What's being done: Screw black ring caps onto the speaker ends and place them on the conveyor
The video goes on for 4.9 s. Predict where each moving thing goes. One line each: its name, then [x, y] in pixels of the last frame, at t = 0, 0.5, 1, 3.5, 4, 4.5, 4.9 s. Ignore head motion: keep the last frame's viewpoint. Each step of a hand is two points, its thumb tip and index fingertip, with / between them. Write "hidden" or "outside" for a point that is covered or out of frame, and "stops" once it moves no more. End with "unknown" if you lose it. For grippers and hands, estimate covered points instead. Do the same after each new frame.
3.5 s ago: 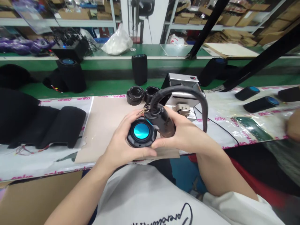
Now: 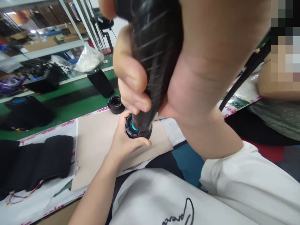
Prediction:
black corded electric screwdriver: hidden hidden [201, 51] hidden hidden [133, 80] [132, 115]
black cylindrical speaker with blue end: [138, 127] [136, 134] [136, 127] [78, 90] stops
black cylindrical speaker with blue end: [31, 111] [31, 111] [31, 111] [31, 111] [12, 99] [54, 121] [85, 137]
left hand: [153, 142]/[135, 113] [151, 135]/[140, 125] [149, 135]/[133, 114] [65, 85]/[59, 86] [34, 96]/outside unknown

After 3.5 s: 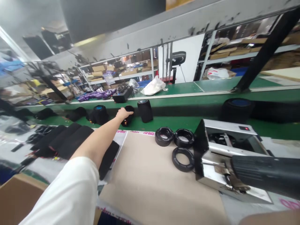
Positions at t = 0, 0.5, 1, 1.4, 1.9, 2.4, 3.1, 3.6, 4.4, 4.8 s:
black corded electric screwdriver: hidden hidden [205, 137] [178, 159] [178, 157] [206, 197] [174, 195] [170, 180] [170, 186] [183, 194]
black cylindrical speaker with blue end: [101, 115] [104, 114] [116, 135] [134, 164] [135, 175] [134, 180] [131, 180] [132, 182] [130, 184] [133, 191]
black ring cap: [183, 159] [183, 159] [183, 159] [180, 161] [177, 163] [172, 192] [172, 180] [171, 186] [168, 184] [162, 174]
left hand: [133, 105]/[129, 104] [116, 108]/[105, 97] unknown

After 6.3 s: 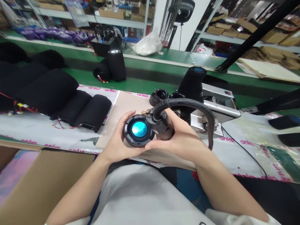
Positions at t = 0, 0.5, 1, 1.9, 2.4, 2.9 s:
black corded electric screwdriver: [162, 125] [161, 126] [160, 126] outside outside outside
black cylindrical speaker with blue end: [139, 131] [139, 132] [137, 130] [145, 132] [178, 132] [180, 132]
black ring cap: [139, 131] [138, 132] [137, 130] [145, 131] [179, 131] [181, 131]
left hand: [147, 148]/[135, 111] [148, 151]/[135, 110] [148, 149]/[139, 113] [155, 145]/[144, 116] [184, 147]/[178, 116] [186, 148]/[179, 116]
right hand: [143, 148]/[145, 108] [146, 143]/[149, 119] [144, 143]/[145, 113] unknown

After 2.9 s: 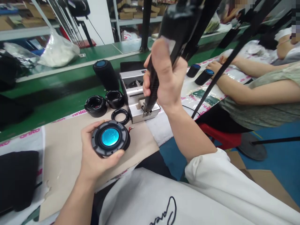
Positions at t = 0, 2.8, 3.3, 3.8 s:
black corded electric screwdriver: [164, 59] hidden hidden [193, 42]
black cylindrical speaker with blue end: [111, 138] [114, 131] [118, 143] [113, 134]
black ring cap: [110, 137] [113, 132] [112, 132] [110, 132]
left hand: [125, 148]/[102, 122] [124, 147]/[102, 121] [120, 142]/[111, 129] [124, 150]/[101, 122]

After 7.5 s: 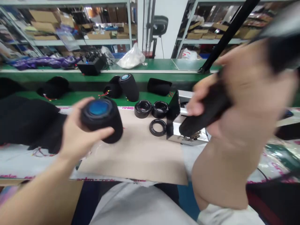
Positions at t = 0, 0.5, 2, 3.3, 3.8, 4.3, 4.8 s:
black corded electric screwdriver: [225, 94] [153, 122] [159, 145] [160, 133] [138, 140] [141, 140] [154, 138]
black cylindrical speaker with blue end: [102, 117] [127, 141] [115, 144] [119, 148] [122, 147] [124, 147] [122, 147]
black ring cap: [158, 128] [155, 126] [132, 134] [124, 133] [119, 149] [122, 148] [121, 146]
left hand: [116, 125]/[93, 97] [135, 154]/[119, 125] [127, 150]/[108, 131] [135, 163]/[109, 125] [137, 164]/[114, 127] [137, 165]/[117, 128] [134, 162]/[120, 129]
right hand: [208, 58]/[206, 73] [156, 132]/[157, 125] [135, 152]/[144, 139] [124, 157]/[137, 123] [124, 164]/[122, 131] [123, 163]/[125, 130] [137, 145]/[144, 123]

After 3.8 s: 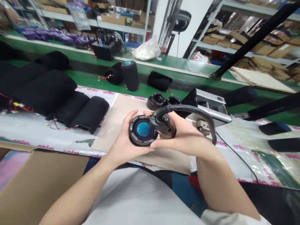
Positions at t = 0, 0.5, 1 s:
black corded electric screwdriver: [165, 125] [167, 126] [181, 125]
left hand: [155, 148]/[137, 111] [155, 148]/[138, 113] [153, 145]/[142, 114]
right hand: [150, 144]/[148, 115] [147, 143]/[149, 115] [165, 129]/[169, 111]

